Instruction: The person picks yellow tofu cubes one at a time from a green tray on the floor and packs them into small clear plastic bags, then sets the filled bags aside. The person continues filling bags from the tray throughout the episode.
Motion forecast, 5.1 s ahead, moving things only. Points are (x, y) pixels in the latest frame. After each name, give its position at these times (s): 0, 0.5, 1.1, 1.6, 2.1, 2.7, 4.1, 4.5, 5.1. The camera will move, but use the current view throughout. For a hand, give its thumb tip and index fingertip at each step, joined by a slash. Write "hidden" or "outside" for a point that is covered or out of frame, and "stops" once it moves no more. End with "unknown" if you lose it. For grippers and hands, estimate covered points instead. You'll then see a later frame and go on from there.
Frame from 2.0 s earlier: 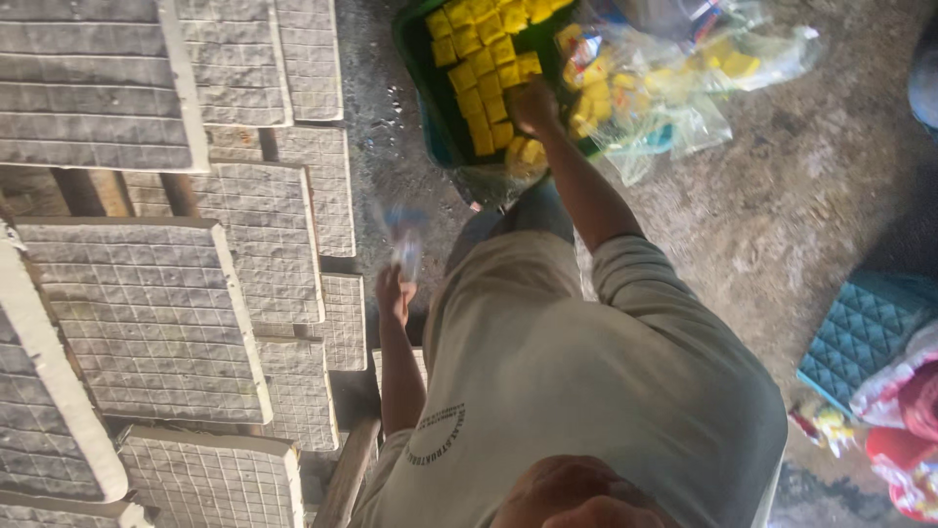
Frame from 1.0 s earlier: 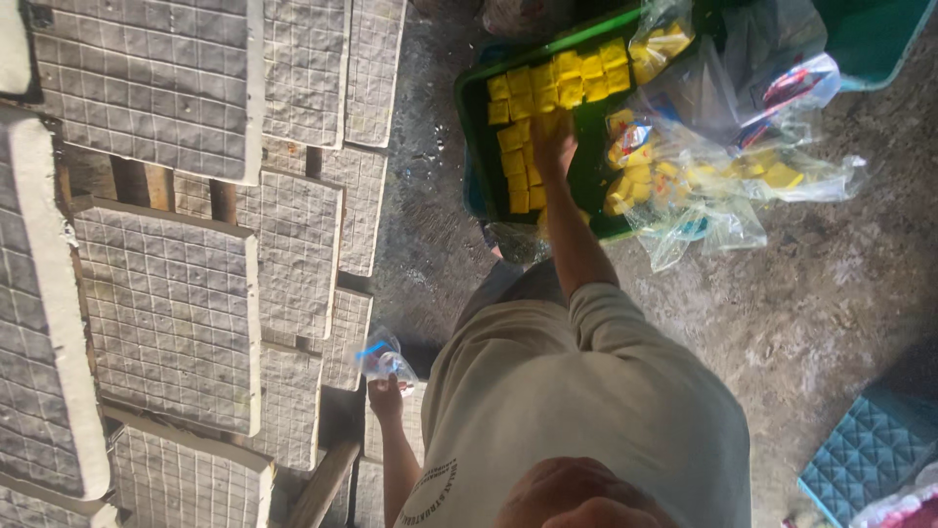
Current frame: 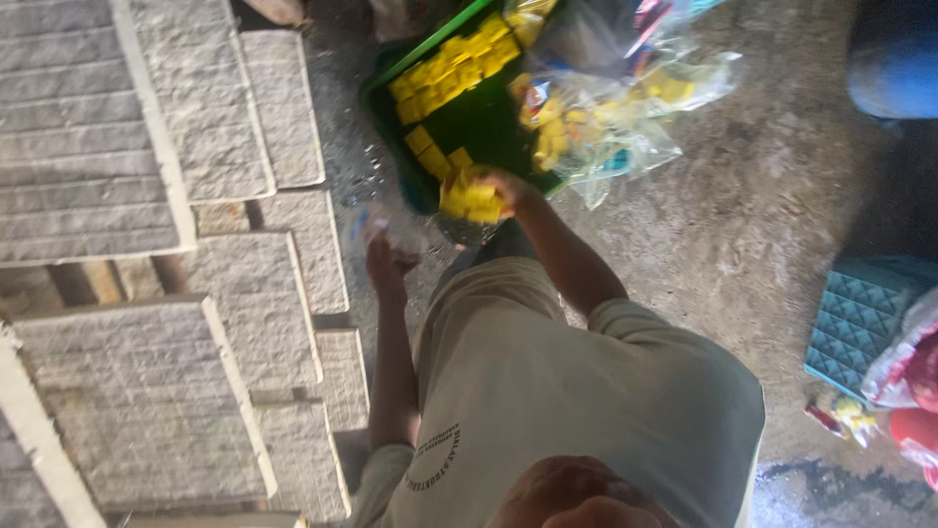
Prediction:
clear printed plastic bag: (384, 229) (508, 173) (559, 155) (559, 169) stops
clear printed plastic bag: hidden hidden hidden (674, 45) (509, 107) (510, 150) (402, 337) (432, 368) (399, 357)
handful of yellow tofu cubes: (469, 198) (513, 165) (557, 149) (550, 166) hidden hidden hidden hidden hidden
handful of yellow tofu cubes: (488, 48) (488, 48) (488, 48) (488, 48) (488, 48) (488, 48) (488, 48) (488, 48) (456, 55)
left hand: (387, 239)/(385, 225) (496, 159)/(495, 151) (552, 165)/(547, 128) (434, 183)/(427, 173) (499, 151)/(504, 147) (461, 160)/(411, 140) (430, 333)/(409, 323) (426, 372)/(409, 370) (397, 373)/(388, 370)
right hand: (466, 174)/(440, 172) (513, 168)/(501, 141) (591, 33)/outside (673, 27)/(686, 3) (501, 165)/(494, 139) (548, 136)/(551, 143) unknown

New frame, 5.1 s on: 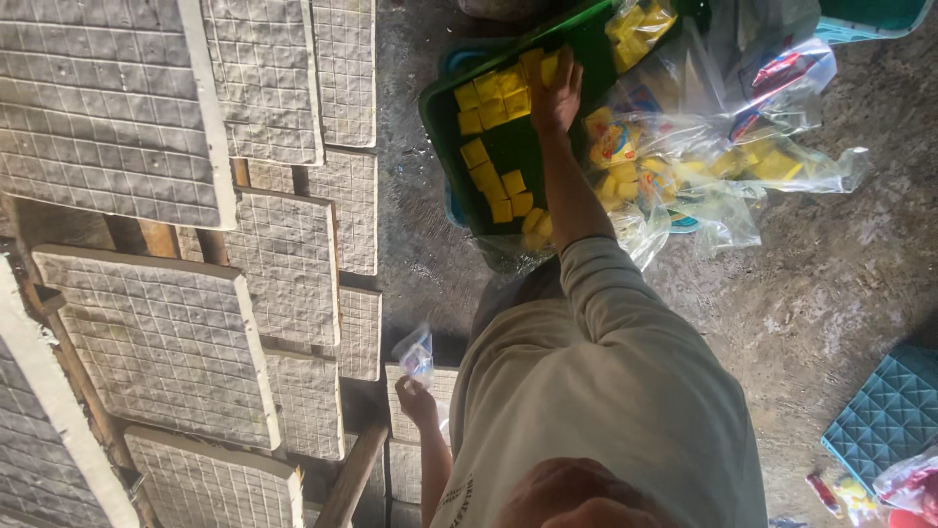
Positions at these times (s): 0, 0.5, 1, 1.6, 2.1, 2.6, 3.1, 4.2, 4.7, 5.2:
clear printed plastic bag: (415, 355) (406, 324) (521, 187) (562, 198) (577, 174) (613, 159) stops
clear printed plastic bag: hidden hidden hidden hidden hidden (552, 219) (522, 213) (445, 270) (427, 377) (429, 382)
handful of yellow tofu cubes: (544, 69) (530, 63) (542, 223) (570, 209) (577, 189) (608, 166) (600, 157) stops
left hand: (410, 371)/(402, 365) (399, 334)/(396, 332) (505, 215)/(506, 203) (558, 204)/(562, 185) (576, 200)/(581, 185) (577, 181)/(569, 143) (510, 220)/(501, 199) (440, 298)/(430, 252) (423, 383)/(413, 381) (426, 385)/(405, 380)
right hand: (532, 37)/(572, 8) (491, 45)/(542, 10) (539, 215)/(521, 209) (592, 192)/(581, 187) (572, 218)/(614, 169) (628, 201)/(655, 185) (550, 211)/(545, 211) (458, 295)/(444, 271) unknown

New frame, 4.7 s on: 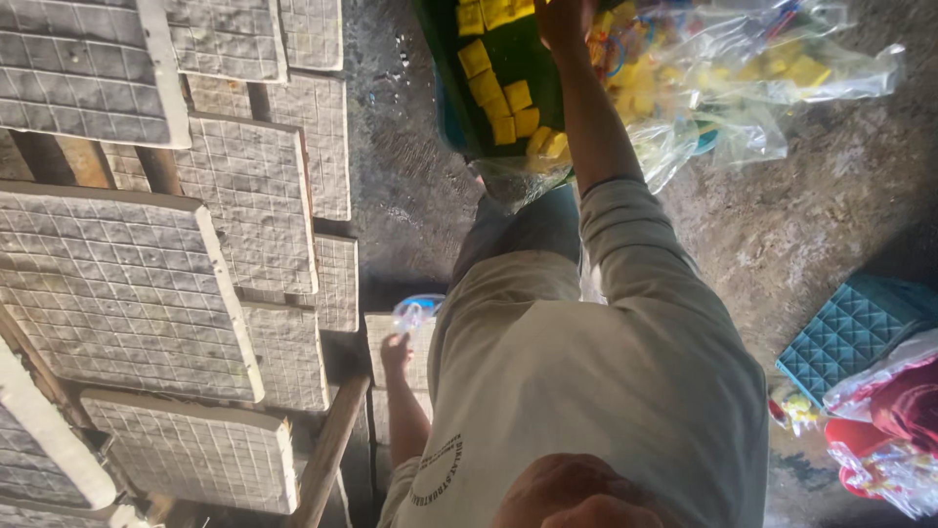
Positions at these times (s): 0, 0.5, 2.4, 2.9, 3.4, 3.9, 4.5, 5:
clear printed plastic bag: (415, 315) (419, 321) (538, 120) outside stops
clear printed plastic bag: hidden hidden hidden outside (865, 6) (566, 118) (539, 172) (505, 188)
handful of yellow tofu cubes: (494, 12) outside (539, 111) outside stops
left hand: (412, 321)/(400, 320) (416, 322)/(392, 320) (566, 103)/(573, 88) (601, 87)/(594, 35) (523, 127)/(522, 119) (516, 123)/(525, 113) (510, 127)/(508, 106) (488, 152)/(475, 142)

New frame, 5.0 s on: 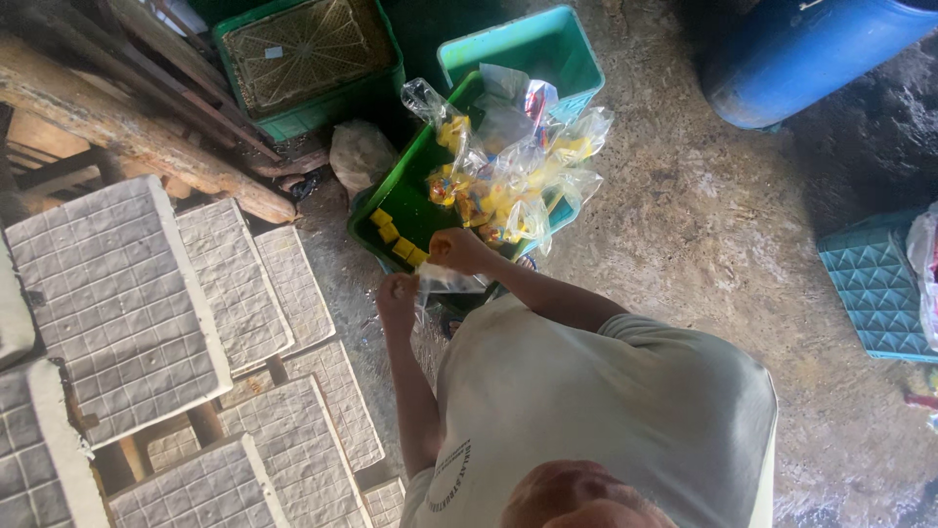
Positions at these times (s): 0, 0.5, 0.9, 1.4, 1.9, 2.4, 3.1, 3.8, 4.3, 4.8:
clear printed plastic bag: (444, 286) (403, 258) (424, 358) (453, 472) (438, 444) (443, 447) (435, 444) (423, 329) (414, 342) (418, 374)
handful of yellow tofu cubes: (436, 256) (436, 256) (436, 256) (430, 264) (430, 269) (414, 264) (425, 275) (437, 289) (441, 324) (420, 372)
left hand: (419, 270)/(411, 273) (385, 300)/(375, 301) (418, 374)/(409, 365) (443, 476)/(449, 479) (425, 432)/(418, 426) (437, 444)/(431, 446) (423, 447)/(413, 442) (413, 297)/(413, 297) (420, 332)/(412, 323) (408, 385)/(402, 381)
right hand: (423, 263)/(429, 252) (429, 285)/(418, 283) (423, 328)/(410, 323) (410, 260)/(416, 240) (430, 270)/(419, 250) (408, 276)/(409, 241) (421, 291)/(399, 278) (423, 272)/(408, 281) (427, 317)/(414, 318) (426, 347)/(412, 340)

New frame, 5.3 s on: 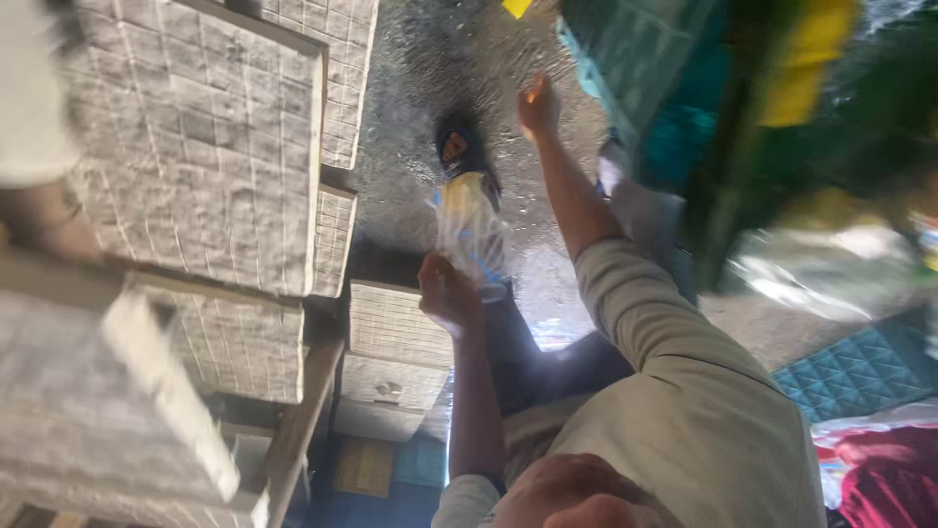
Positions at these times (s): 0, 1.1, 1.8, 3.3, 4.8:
clear printed plastic bag: (469, 227) (464, 202) (706, 125) hidden (849, 154)
clear printed plastic bag: hidden hidden hidden outside (678, 383)
handful of yellow tofu cubes: (466, 205) (462, 188) (772, 98) hidden (832, 142)
yellow tofu cube: (516, 6) (528, 183) hidden hidden hidden
left hand: (445, 265)/(438, 259) (442, 199)/(443, 189) (674, 279)/(675, 257) outside (709, 351)/(705, 328)
right hand: (511, 62)/(535, 31) (494, 181)/(507, 178) (873, 97)/(892, 39) outside (731, 390)/(744, 360)

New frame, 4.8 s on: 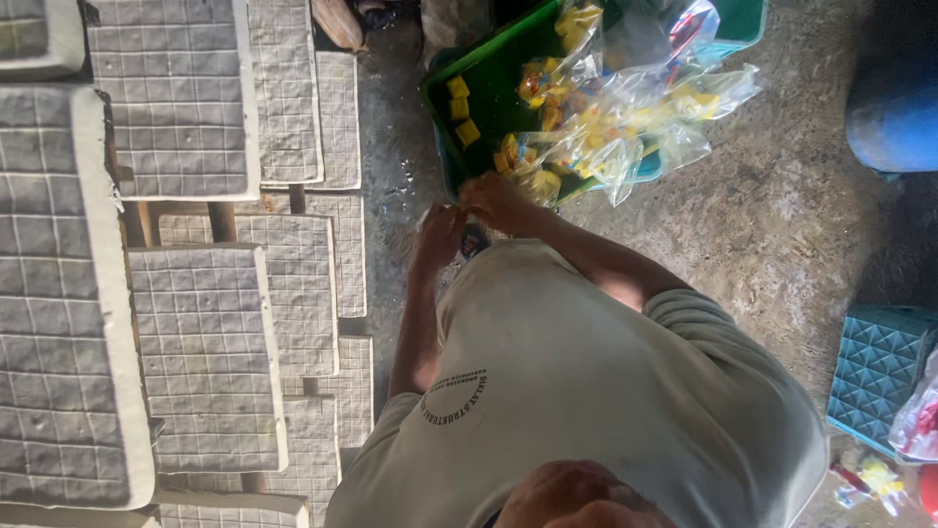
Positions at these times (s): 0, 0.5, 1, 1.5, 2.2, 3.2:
clear printed plastic bag: (462, 232) (452, 192) (428, 299) (448, 382) (432, 232) (802, 244)
handful of yellow tofu cubes: (460, 110) (460, 110) (460, 110) (455, 91) (512, 186) (790, 238)
left hand: (462, 212)/(464, 211) (428, 215)/(408, 201) (431, 307)/(426, 306) (451, 389)/(445, 399) (445, 243)/(447, 232) (829, 221)/(823, 219)
right hand: (466, 214)/(459, 199) (464, 196)/(478, 198) (446, 122)/(473, 83) (442, 99)/(466, 59) (500, 182)/(490, 162) (792, 256)/(826, 231)

